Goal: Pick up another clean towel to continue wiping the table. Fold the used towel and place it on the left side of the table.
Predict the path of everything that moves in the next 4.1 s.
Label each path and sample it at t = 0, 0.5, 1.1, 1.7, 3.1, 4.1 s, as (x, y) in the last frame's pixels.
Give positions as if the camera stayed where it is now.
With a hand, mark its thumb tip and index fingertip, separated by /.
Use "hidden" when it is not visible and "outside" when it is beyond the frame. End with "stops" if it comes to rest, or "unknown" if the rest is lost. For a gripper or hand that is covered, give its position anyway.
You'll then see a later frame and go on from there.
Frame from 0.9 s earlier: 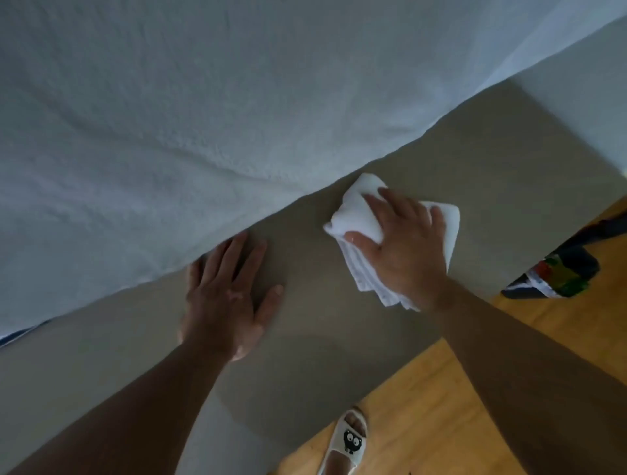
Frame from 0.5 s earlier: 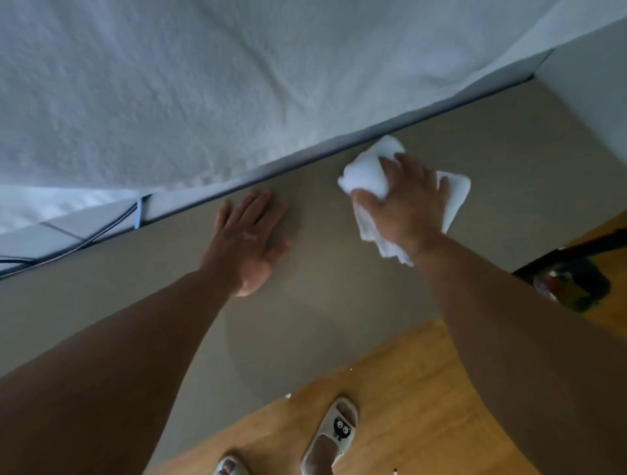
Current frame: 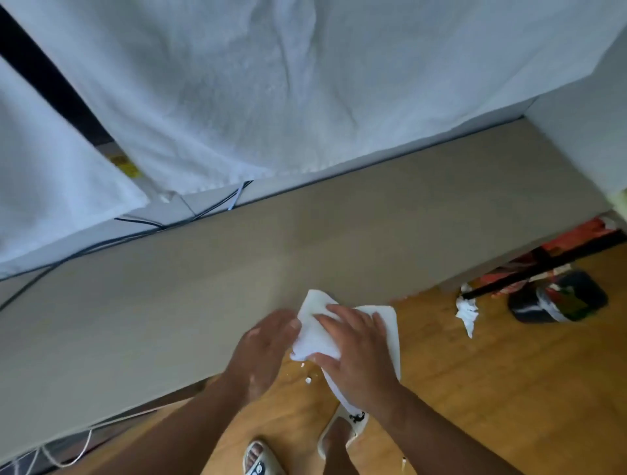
white towel: (348, 345) outside outside outside outside outside
left hand: (300, 321)/(307, 324) outside outside outside outside outside
right hand: (310, 356)/(316, 319) outside/(121, 436) outside outside outside outside

